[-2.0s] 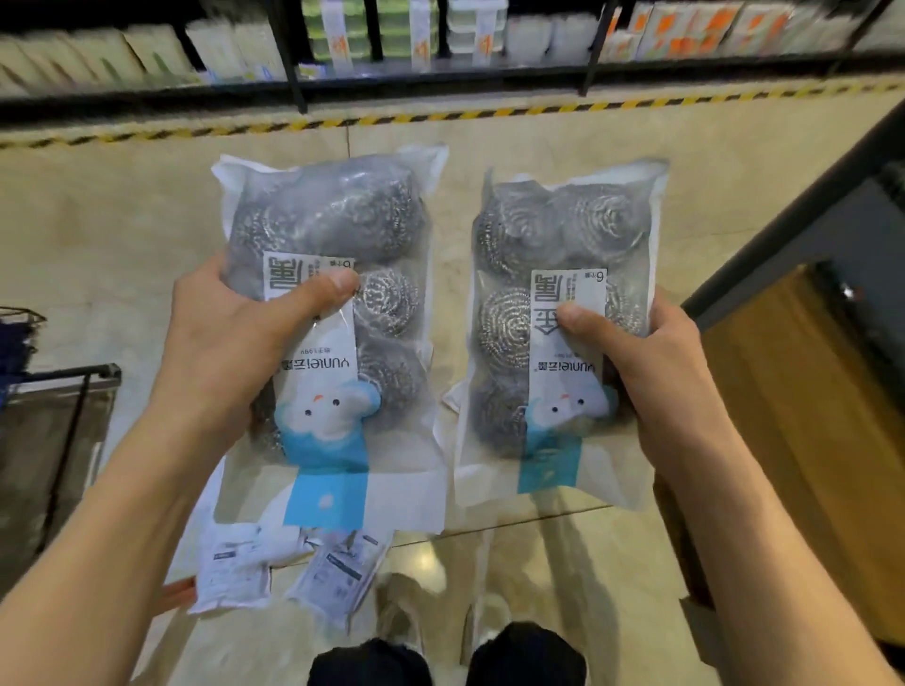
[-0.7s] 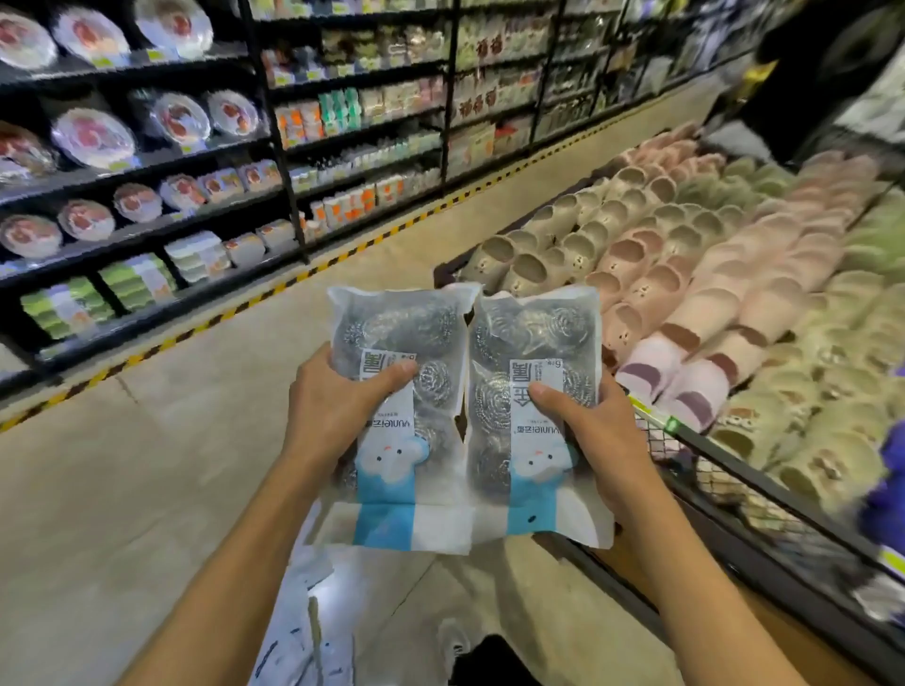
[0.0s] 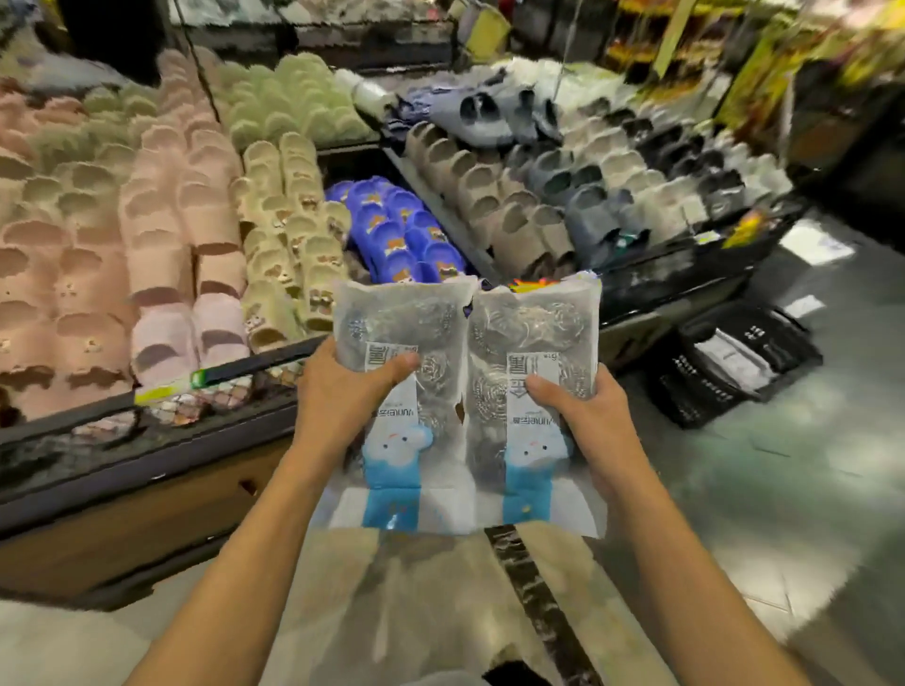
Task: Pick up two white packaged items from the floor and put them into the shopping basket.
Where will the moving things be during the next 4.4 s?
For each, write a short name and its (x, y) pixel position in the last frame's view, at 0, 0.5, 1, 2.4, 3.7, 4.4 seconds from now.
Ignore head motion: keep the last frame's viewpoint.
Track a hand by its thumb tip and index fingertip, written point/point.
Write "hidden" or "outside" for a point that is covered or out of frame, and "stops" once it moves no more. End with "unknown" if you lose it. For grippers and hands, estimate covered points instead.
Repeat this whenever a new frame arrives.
steel scourer pack with blue label: (400, 405) (734, 349) (871, 328) outside (758, 356) (745, 370)
steel scourer pack with blue label: (534, 405) (840, 421) outside outside (768, 350) (764, 358)
left hand: (417, 357)/(385, 344) (784, 322)/(754, 305) outside outside (754, 343)/(740, 345) (743, 353)/(719, 362)
right hand: (527, 383)/(542, 362) (886, 386)/(903, 382) outside outside (774, 337)/(775, 329) (766, 340)/(758, 324)

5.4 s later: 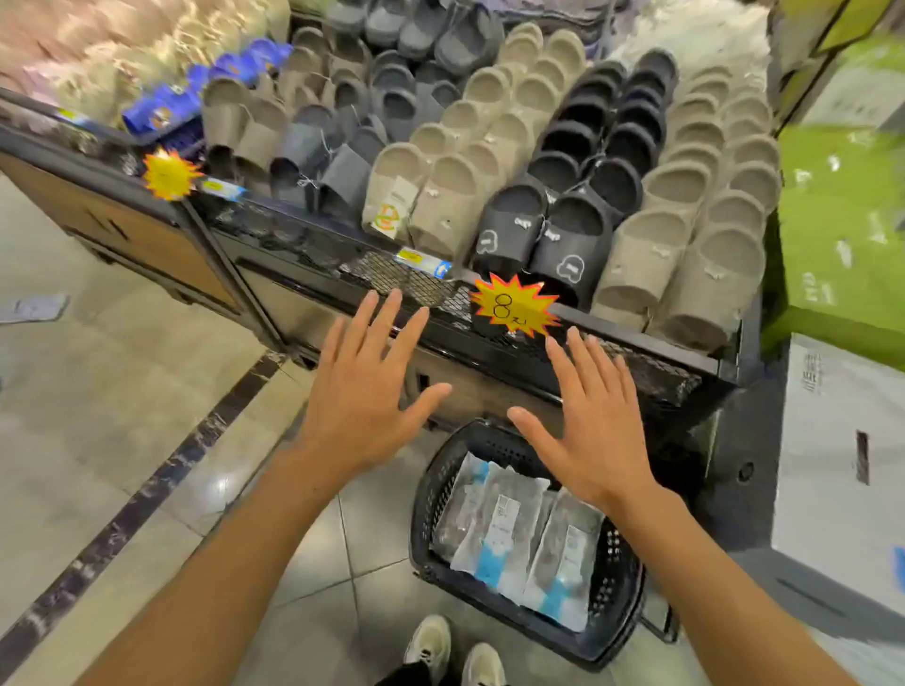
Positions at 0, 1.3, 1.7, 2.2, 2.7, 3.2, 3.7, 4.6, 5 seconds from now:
white package with printed label: (31, 308) (31, 308) (31, 308) (31, 308) (31, 308) (31, 308) (31, 308) (23, 317) outside
left hand: (445, 382)/(418, 310) outside outside outside outside outside outside outside outside
right hand: (515, 404)/(551, 344) outside outside outside outside outside outside outside/(17, 298) outside

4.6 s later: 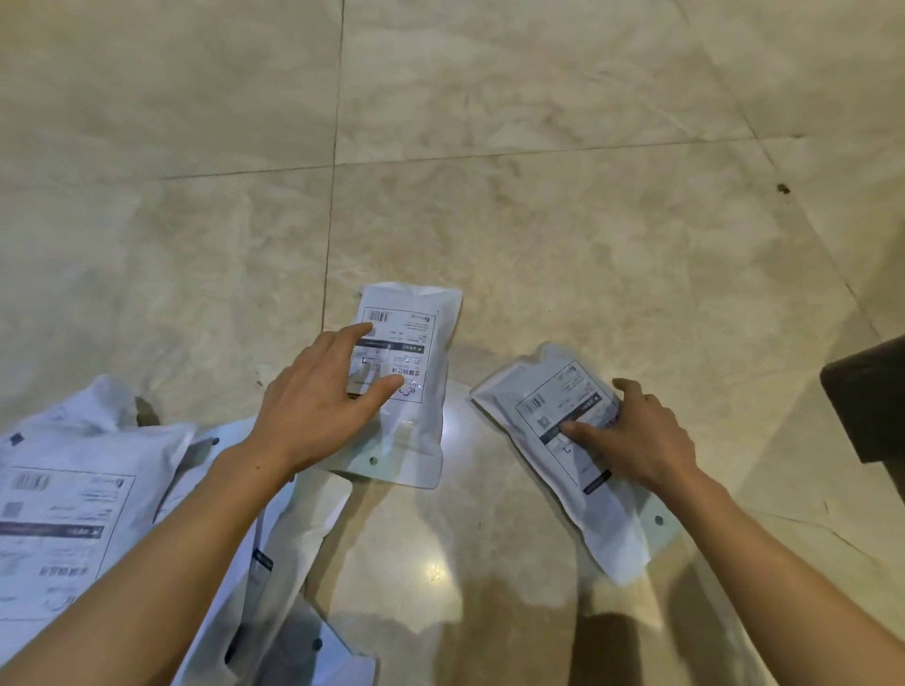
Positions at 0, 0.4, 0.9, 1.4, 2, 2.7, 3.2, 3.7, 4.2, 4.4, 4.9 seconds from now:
white package with printed label: (399, 382) (393, 383) (410, 385) (388, 344) hidden hidden hidden hidden hidden hidden hidden
white package with printed label: (574, 455) (559, 445) (568, 399) (640, 371) hidden hidden hidden hidden hidden hidden hidden
left hand: (397, 370)/(368, 320) (387, 359)/(352, 324) (429, 360)/(389, 354) (408, 338)/(382, 282) unknown
right hand: (559, 427)/(612, 394) (556, 409)/(555, 399) (588, 357)/(568, 346) (671, 330)/(642, 307) unknown

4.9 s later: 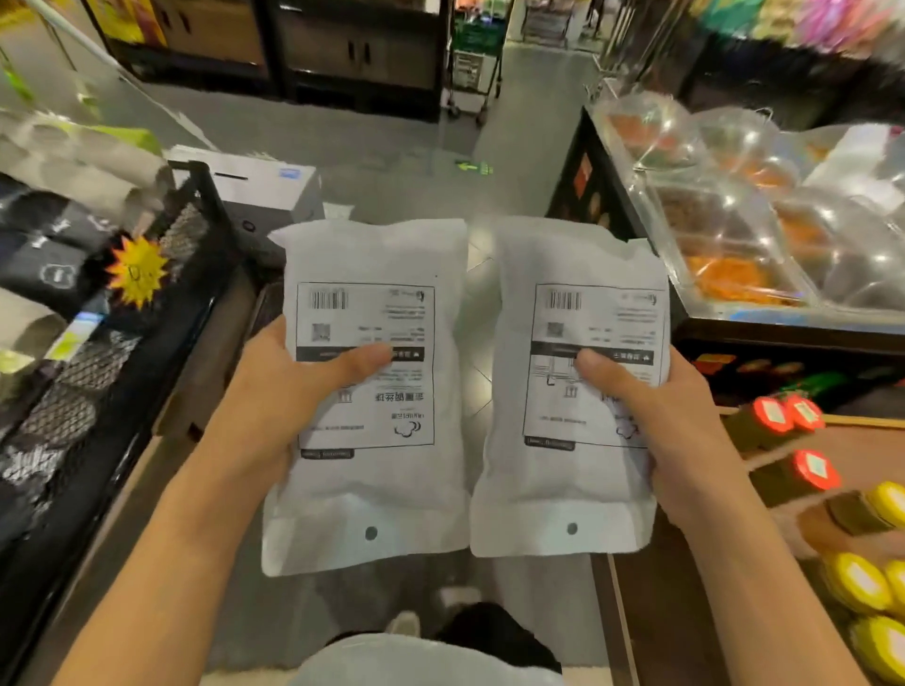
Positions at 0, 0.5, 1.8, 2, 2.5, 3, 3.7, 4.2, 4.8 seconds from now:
white package with printed label: (371, 393) (418, 236) (308, 223) (303, 251) (302, 352) (311, 391) stops
white package with printed label: (571, 388) (552, 216) (329, 138) (311, 175) (308, 288) (313, 321) (315, 319) (312, 328) (321, 347)
left hand: (385, 354)/(370, 309) (444, 174)/(426, 156) (297, 163)/(273, 181) (287, 194)/(266, 214) (290, 307)/(278, 332) (302, 359)/(290, 375) (294, 376)/(268, 384) (277, 340)/(263, 349) (287, 338)/(265, 351)
right hand: (579, 362)/(592, 329) (553, 170)/(558, 156) (323, 109)/(310, 115) (300, 151)/(289, 153) (299, 278)/(289, 276) (304, 315)/(294, 313) (304, 312)/(295, 309) (299, 318)/(296, 310) (296, 318)/(277, 305)

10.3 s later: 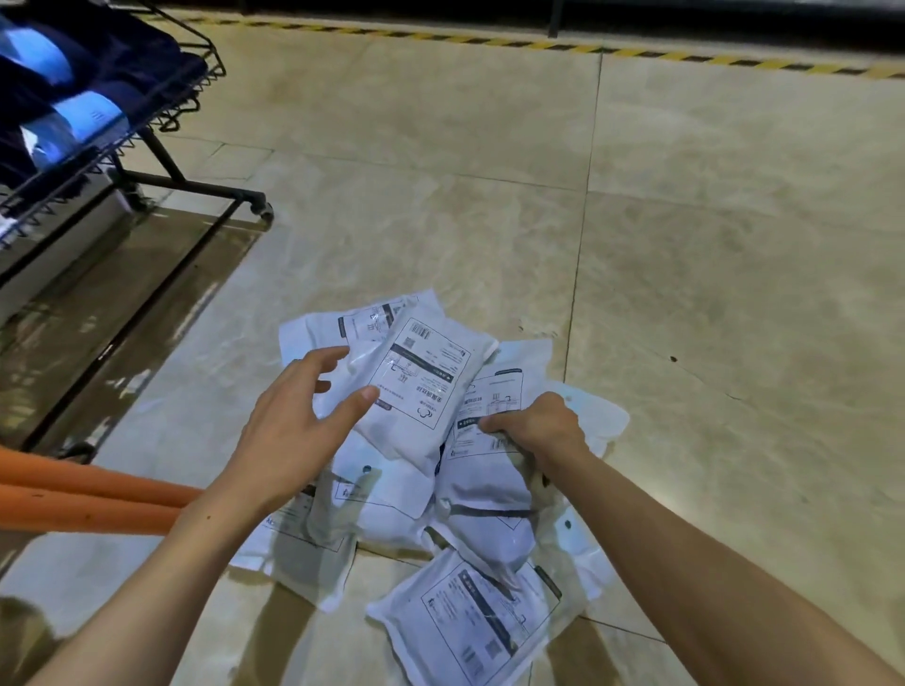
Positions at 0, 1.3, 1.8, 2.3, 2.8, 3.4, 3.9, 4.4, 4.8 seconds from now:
white package with printed label: (413, 393) (385, 350) hidden hidden hidden hidden hidden hidden hidden
white package with printed label: (492, 424) (585, 347) hidden hidden hidden hidden hidden hidden hidden
left hand: (378, 384)/(350, 346) (378, 317)/(355, 295) unknown
right hand: (471, 420)/(513, 426) (587, 361)/(618, 335) unknown

